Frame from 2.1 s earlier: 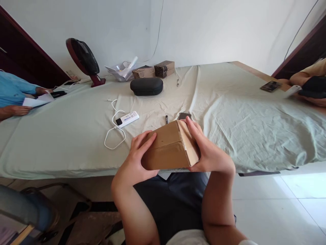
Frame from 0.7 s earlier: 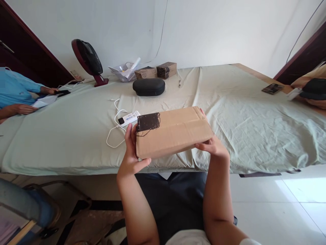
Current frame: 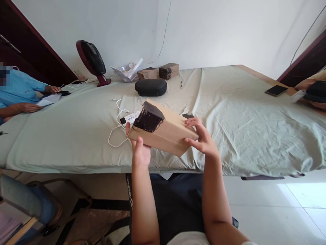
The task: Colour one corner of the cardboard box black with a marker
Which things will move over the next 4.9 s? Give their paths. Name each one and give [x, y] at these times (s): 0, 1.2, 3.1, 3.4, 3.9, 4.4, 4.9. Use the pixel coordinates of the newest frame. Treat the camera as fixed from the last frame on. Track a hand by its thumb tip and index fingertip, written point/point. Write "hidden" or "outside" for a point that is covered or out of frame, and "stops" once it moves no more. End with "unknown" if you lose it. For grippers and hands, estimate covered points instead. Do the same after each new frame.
cardboard box with blackened corner: [163, 129] [154, 129] [150, 113] [153, 112] [154, 112] [152, 110] [154, 112]
black marker pen: hidden hidden [178, 112] [186, 111] [176, 122] [173, 128] [180, 111]
left hand: [140, 135]/[129, 120] [148, 141]/[127, 119] [154, 134]/[136, 119] [155, 132]/[132, 115] [158, 134]/[133, 116] [155, 132]/[134, 114] [153, 135]/[136, 114]
right hand: [183, 139]/[184, 130] [168, 142]/[170, 119] [172, 114]/[173, 115] [183, 112]/[180, 111] [168, 122]/[167, 123] [164, 125]/[161, 126] [171, 110]/[171, 113]

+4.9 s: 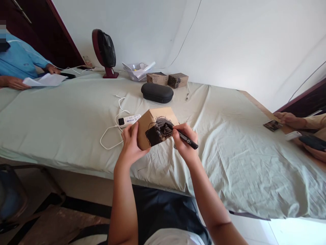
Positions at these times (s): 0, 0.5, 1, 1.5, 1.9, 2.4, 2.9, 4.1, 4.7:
cardboard box with blackened corner: [157, 127] [152, 126] [151, 126] [155, 127] [142, 121] [148, 117] [148, 117] [148, 117] [145, 120]
black marker pen: [185, 139] [183, 146] [174, 140] [187, 134] [190, 137] [172, 128] [165, 145] [163, 157] [170, 130]
small black marker cap: hidden hidden hidden hidden [167, 126] [167, 126] [153, 132] hidden [172, 125]
left hand: [149, 146]/[137, 121] [149, 146]/[130, 122] [148, 145]/[129, 122] [149, 147]/[133, 122] [140, 137]/[131, 127] [144, 147]/[141, 140] [155, 134]/[158, 129] [152, 147]/[166, 136] [142, 132]/[133, 121]
right hand: [175, 130]/[174, 133] [172, 139]/[171, 139] [166, 136]/[165, 135] [177, 130]/[176, 132] [183, 132]/[180, 132] [169, 129]/[168, 127] [159, 147]/[157, 140] [159, 151]/[153, 149] [176, 136]/[173, 128]

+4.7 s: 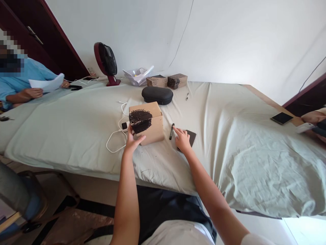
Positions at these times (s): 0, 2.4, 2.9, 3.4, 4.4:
cardboard box with blackened corner: [146, 123] hidden [153, 121] [153, 122] [163, 123]
black smartphone: [188, 140] [146, 140] [166, 140] [186, 133] hidden
right hand: [177, 137]/[174, 129] [141, 151]/[137, 138] [174, 133]/[159, 136] [188, 133]/[191, 130] [174, 143]/[190, 119]

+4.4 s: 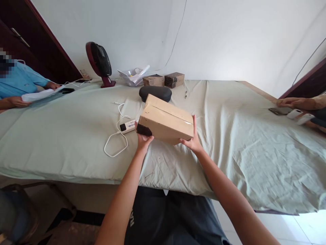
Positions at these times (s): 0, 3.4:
cardboard box with blackened corner: [166, 120] [159, 125]
left hand: [155, 136]/[148, 124] [142, 133]/[139, 128]
right hand: [179, 141]/[194, 114] [175, 148]/[188, 121]

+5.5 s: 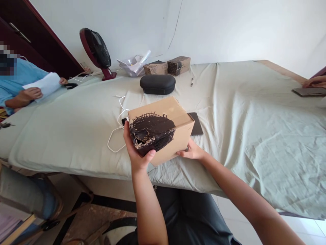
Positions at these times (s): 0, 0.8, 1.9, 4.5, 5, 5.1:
cardboard box with blackened corner: [160, 130] [145, 128] [145, 128] hidden [143, 126] [143, 127]
left hand: [157, 151]/[127, 121] [149, 156]/[113, 127] [147, 154]/[113, 126] unknown
right hand: [177, 153]/[172, 129] [181, 140]/[175, 125] [186, 124]/[197, 114] [172, 136]/[167, 133] [175, 147]/[176, 114] [175, 147]/[177, 115]

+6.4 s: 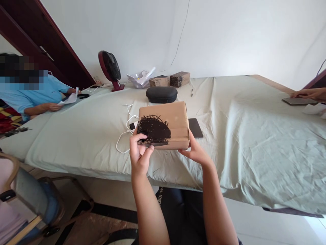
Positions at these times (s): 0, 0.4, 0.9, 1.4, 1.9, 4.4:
cardboard box with blackened corner: [164, 126] [172, 123] [165, 139] [175, 144] [167, 139] [168, 139]
left hand: [153, 144]/[145, 138] [146, 142]/[136, 135] [145, 156]/[125, 128] [150, 160]/[134, 127] [141, 142]/[136, 125] [144, 155]/[144, 129]
right hand: [178, 150]/[185, 124] [185, 148]/[189, 124] [186, 158]/[187, 127] [200, 155]/[191, 130] [204, 143]/[193, 123] unknown

